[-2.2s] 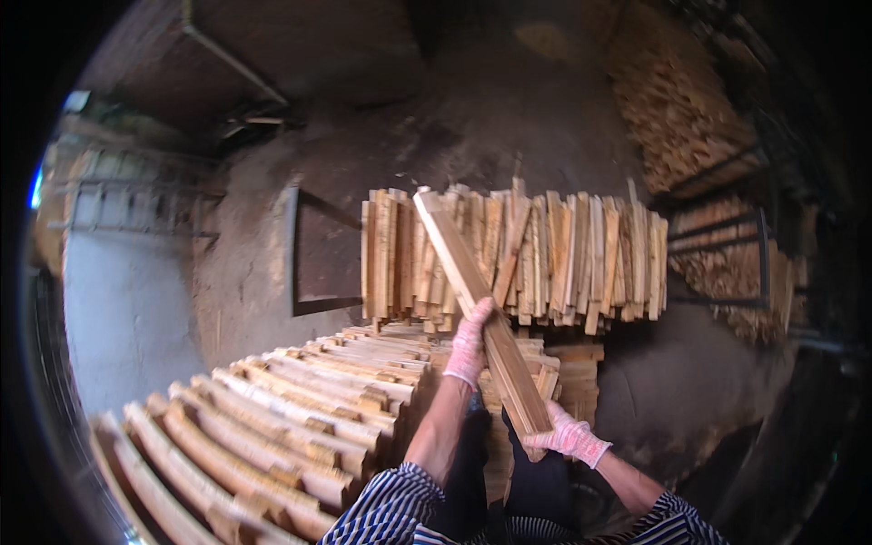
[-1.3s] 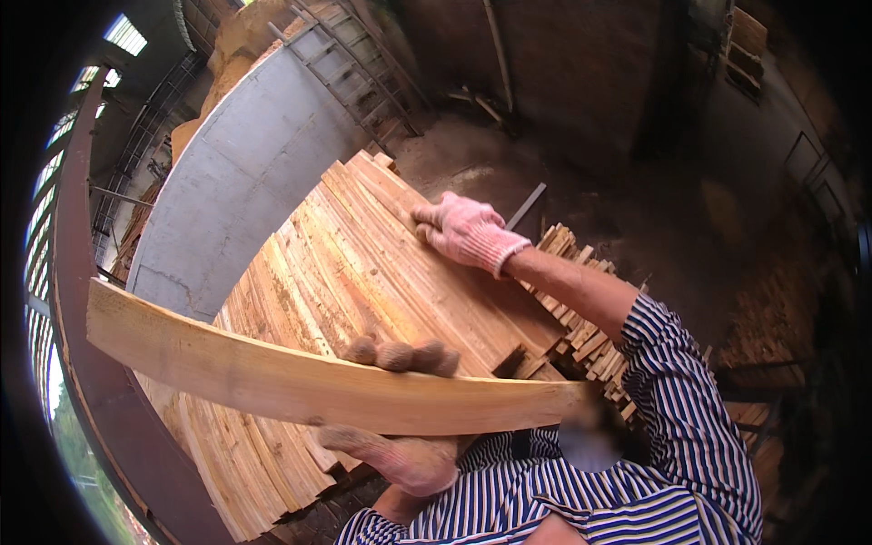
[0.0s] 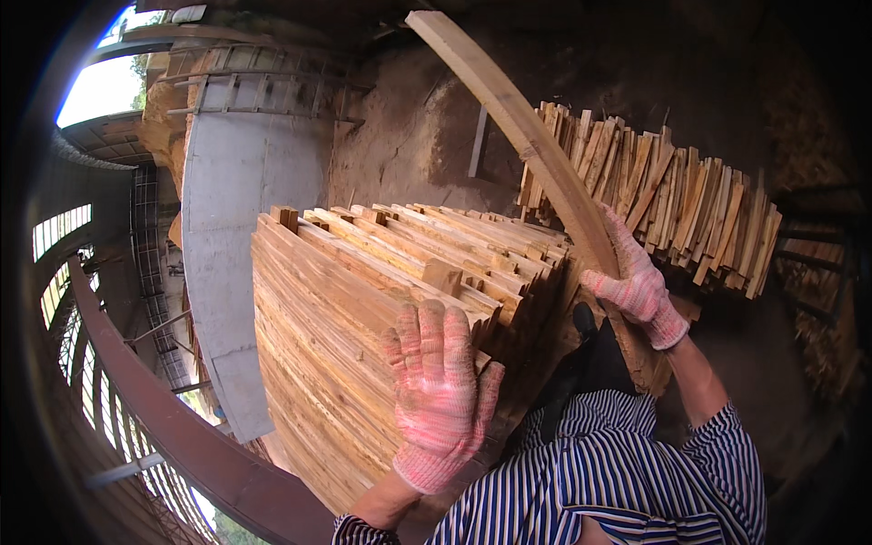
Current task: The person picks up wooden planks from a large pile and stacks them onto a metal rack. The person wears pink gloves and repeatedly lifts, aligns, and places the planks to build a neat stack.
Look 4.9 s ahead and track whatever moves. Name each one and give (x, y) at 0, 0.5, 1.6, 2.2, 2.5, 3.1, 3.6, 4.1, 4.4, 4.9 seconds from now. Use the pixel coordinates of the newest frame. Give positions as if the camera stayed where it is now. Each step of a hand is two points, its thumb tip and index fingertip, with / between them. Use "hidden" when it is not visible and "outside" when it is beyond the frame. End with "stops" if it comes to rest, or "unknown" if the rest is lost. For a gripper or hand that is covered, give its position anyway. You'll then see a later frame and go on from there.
long pale wooden plank: (561, 184) (516, 207) (428, 206) (486, 204) (420, 244) (487, 463) (471, 433) (275, 377) (296, 349) (299, 351)
left hand: (490, 367)/(452, 311) (333, 342)/(304, 303) (311, 258)/(290, 241) (305, 260)/(285, 240) (258, 315)/(231, 299) (456, 499)/(488, 454) (483, 444)/(473, 452) (413, 473)/(420, 452) (411, 455)/(413, 442) (447, 461)/(426, 453)
right hand: (583, 280)/(597, 203) (543, 263)/(553, 205) (378, 201)/(385, 198) (497, 226)/(486, 195) (429, 303)/(426, 196) (533, 424)/(495, 460) (510, 409)/(475, 435) (317, 368)/(275, 362) (323, 342)/(289, 333) (322, 345)/(291, 337)

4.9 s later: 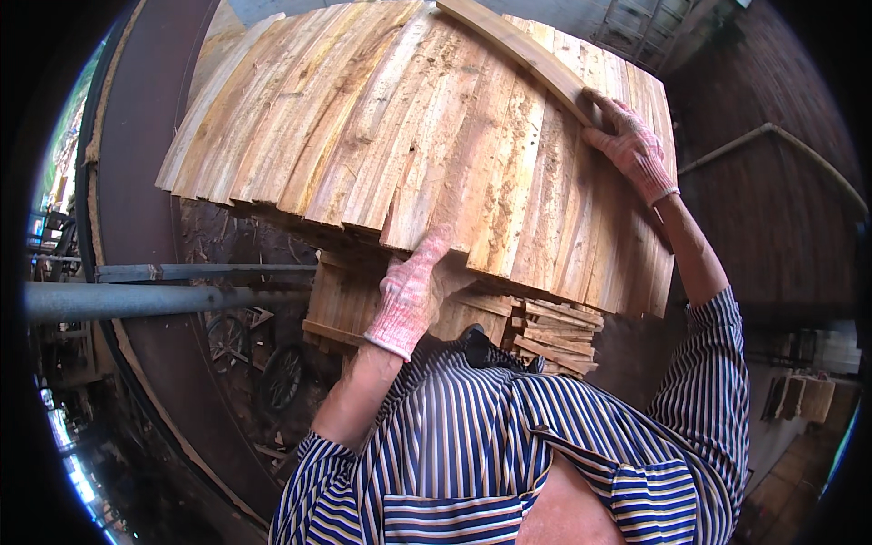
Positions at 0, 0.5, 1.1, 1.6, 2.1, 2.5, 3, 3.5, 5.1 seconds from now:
long pale wooden plank: (572, 95) (573, 87) (599, 72) (417, 308) (407, 308) (399, 301) (368, 285) (376, 289) (385, 323)
left hand: (440, 265)/(430, 231) (409, 245)/(425, 229) (386, 292)/(413, 283) (387, 333)/(395, 307) (351, 371)/(357, 369) (373, 438)/(385, 433) (228, 370)/(228, 378) (148, 335)/(137, 352) unknown
right hand: (588, 132)/(589, 93) (595, 138)/(595, 98) (611, 134)/(608, 91) (471, 356)/(422, 326) (426, 335)/(423, 308) (397, 317)/(398, 294) (349, 297)/(358, 278) (354, 294)/(363, 282) (351, 337)/(360, 316)

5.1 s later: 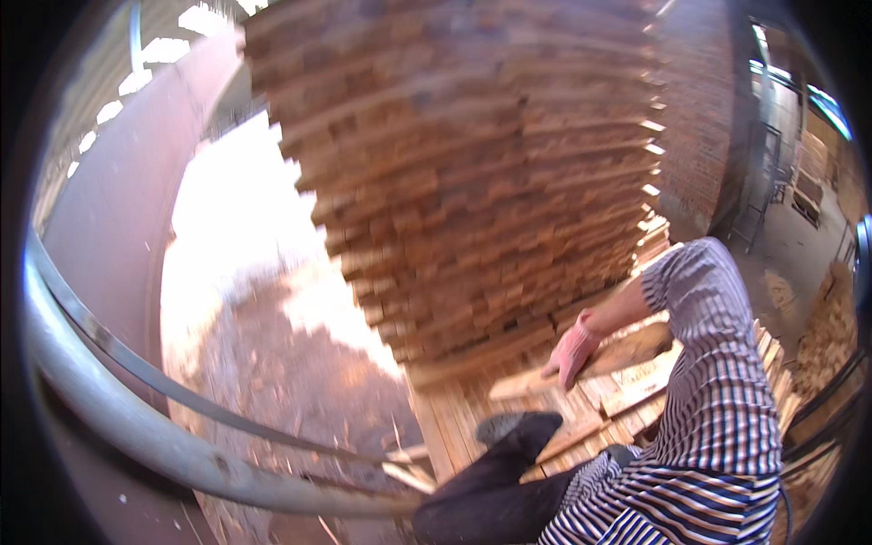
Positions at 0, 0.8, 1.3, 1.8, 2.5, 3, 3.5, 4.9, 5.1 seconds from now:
long pale wooden plank: (586, 364) (579, 383) (572, 432) (517, 426) (507, 430) (507, 430) (507, 430) (501, 434) (486, 441)
brown wooden spacer slat: hidden (511, 451) (511, 451) (511, 451) (553, 442) stops
right hand: (573, 388)/(550, 374) (555, 399)/(542, 381) (563, 442)/(561, 410) (541, 430)/(540, 402) (664, 381)/(647, 376) (648, 393)/(630, 372) (599, 304)/(588, 296) (578, 381)/(574, 356) (588, 439)/(585, 420)

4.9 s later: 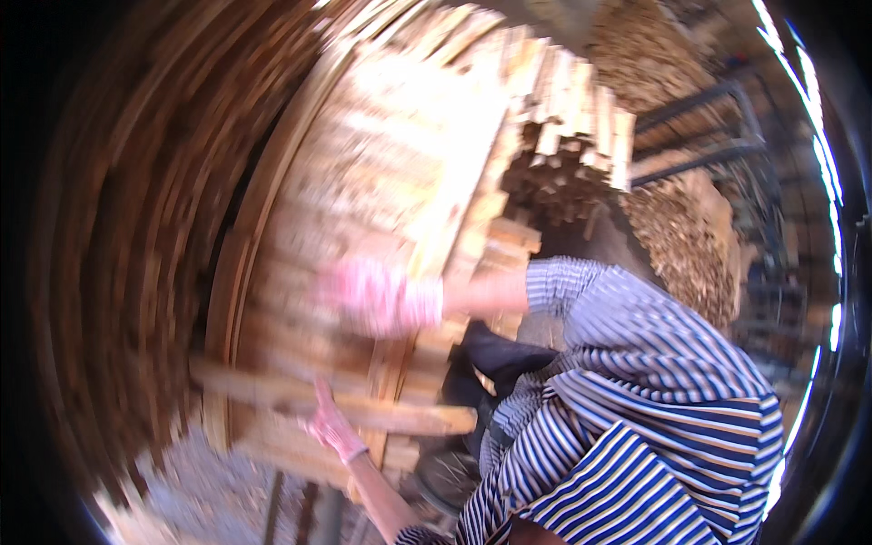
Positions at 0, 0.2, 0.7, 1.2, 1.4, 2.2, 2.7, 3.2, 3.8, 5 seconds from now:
long pale wooden plank: (334, 406) (329, 413) (319, 310) (578, 106) (576, 102) (581, 106) (581, 106) (581, 106) (581, 106) hidden
streaked wooden plank: hidden hidden hidden hidden hidden (554, 94) (576, 110) (576, 122) (579, 50) (232, 309)
yellowish wooden plank: hidden hidden hidden (566, 54) (566, 54) (572, 58) (586, 63) (584, 93) (598, 64) (277, 379)
left hand: (310, 385)/(274, 401) (313, 400)/(291, 414) (366, 274)/(284, 287) (552, 95)/(532, 96) (521, 72)/(501, 76) (550, 73)/(539, 84) (577, 88)/(559, 104) (601, 159)/(568, 150) (599, 60)/(499, 44) (296, 373)/(279, 357)
right hand: (354, 307)/(319, 283) (439, 385)/(413, 368) (485, 372)/(450, 330) (588, 153)/(595, 145) (567, 130)/(581, 119) (568, 85)/(553, 99) (587, 112)/(572, 117) (574, 150)/(555, 152) (616, 153)/(559, 78) (355, 354)/(252, 259)

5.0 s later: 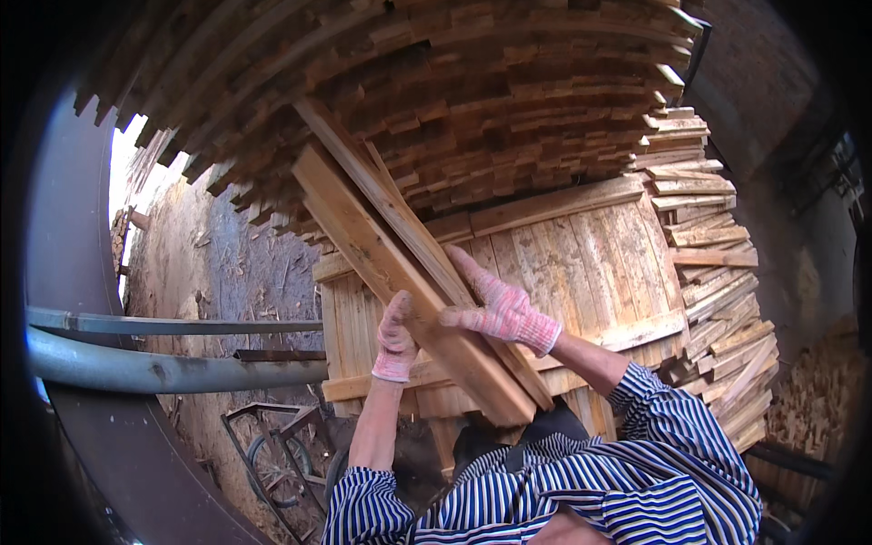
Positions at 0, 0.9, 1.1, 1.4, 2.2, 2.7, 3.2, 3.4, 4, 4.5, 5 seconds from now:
streaked wooden plank: (422, 248) (606, 286) stops
yellowish wooden plank: (409, 289) (378, 343) (342, 354) (341, 336) (335, 336) (332, 336) (325, 338) (333, 334) (324, 319) hidden hidden
tan wooden plank: hidden (409, 326) (404, 319) (423, 323) (416, 323) (359, 329) (344, 340) (344, 340) (344, 340) hidden hidden
orange-brown wooden plank: hidden hidden (391, 364) (391, 364) (391, 364) (391, 364) (395, 325) (361, 329) (358, 317) hidden hidden
left hand: (405, 305)/(409, 290) (390, 310)/(382, 317) (351, 313)/(337, 315) (352, 307)/(328, 296) (343, 319)/(327, 313) (337, 305)/(328, 304) (317, 316)/(317, 306) (318, 314)/(319, 304) (316, 288)/(310, 294) (631, 450)/(635, 435) (679, 407)/(681, 375)
right hand: (441, 323)/(454, 244) (417, 326)/(433, 286) (402, 342)/(407, 300) (410, 332)/(418, 292) (405, 323)/(418, 284) (343, 318)/(352, 288) (381, 315)/(390, 283) (328, 306)/(348, 281) (398, 446)/(399, 435) (671, 407)/(689, 413) (720, 416)/(728, 418)

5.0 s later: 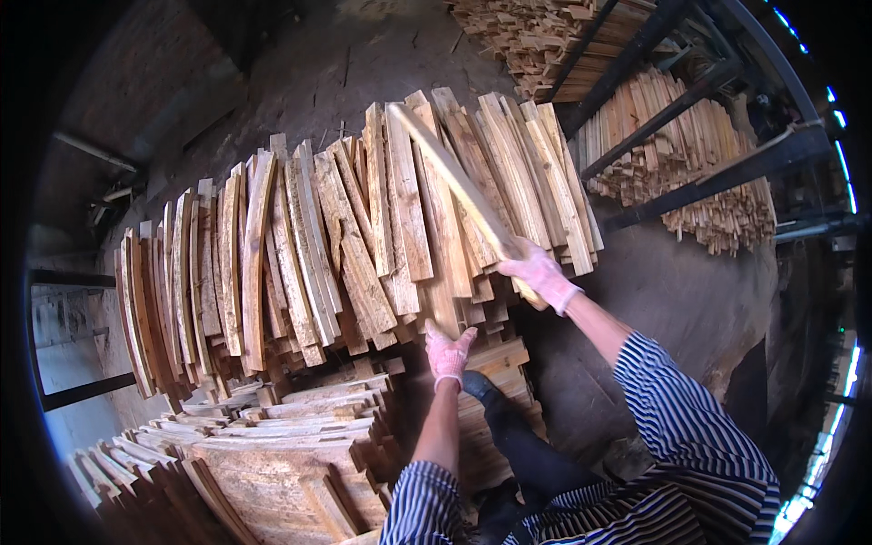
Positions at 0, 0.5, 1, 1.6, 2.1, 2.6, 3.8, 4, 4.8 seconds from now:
long pale wooden plank: (470, 202) (484, 269) (505, 245) (517, 196) (517, 196) (517, 196) (517, 196) (517, 196) hidden
narrow pale wooden plank: (439, 293) (462, 270) (492, 248) (505, 199) (505, 199) (505, 199) (505, 199) (505, 199) hidden
bunch of wooden planks: (402, 191) (402, 191) (402, 191) (382, 198) (447, 256) (430, 209) (477, 352) (476, 427) hidden
left hand: (473, 331)/(426, 320) (516, 361)/(500, 340) (439, 318)/(395, 312) (397, 281)/(361, 270) (540, 345)/(467, 338) (425, 245)/(406, 245) (545, 376)/(506, 372) (561, 436)/(499, 420) outside
right hand: (499, 268)/(507, 233) (521, 344)/(510, 327) (544, 346)/(538, 313) (435, 286)/(452, 248) (481, 299)/(471, 284) (425, 245)/(462, 208) (541, 305)/(512, 315) (563, 351)/(519, 357) unknown

